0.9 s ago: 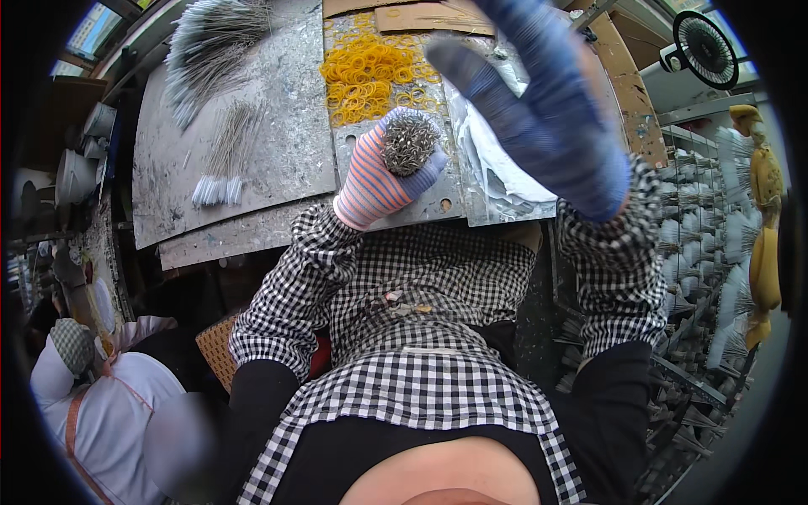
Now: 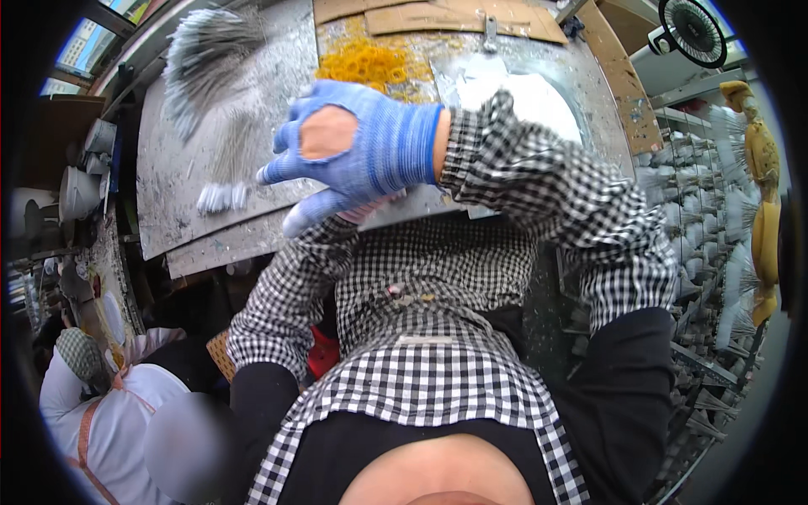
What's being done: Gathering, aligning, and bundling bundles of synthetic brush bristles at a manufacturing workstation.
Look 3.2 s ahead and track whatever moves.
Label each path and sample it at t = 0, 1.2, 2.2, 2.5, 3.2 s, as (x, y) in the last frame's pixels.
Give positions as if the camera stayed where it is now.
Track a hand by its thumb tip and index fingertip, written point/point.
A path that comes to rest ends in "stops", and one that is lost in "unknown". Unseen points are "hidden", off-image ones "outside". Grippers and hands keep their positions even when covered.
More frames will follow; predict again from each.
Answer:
bundle of gray bristles with white tips: hidden (409, 213) (395, 212) (499, 184) (389, 217)
left hand: (409, 170)/(398, 150) (394, 202)/(402, 168) (398, 262)/(391, 252) (269, 254)/(269, 258) (393, 247)/(425, 249)
right hand: (300, 244)/(264, 177) (401, 206)/(391, 161) (402, 273)/(403, 254) (481, 261)/(477, 239) (392, 292)/(390, 238)

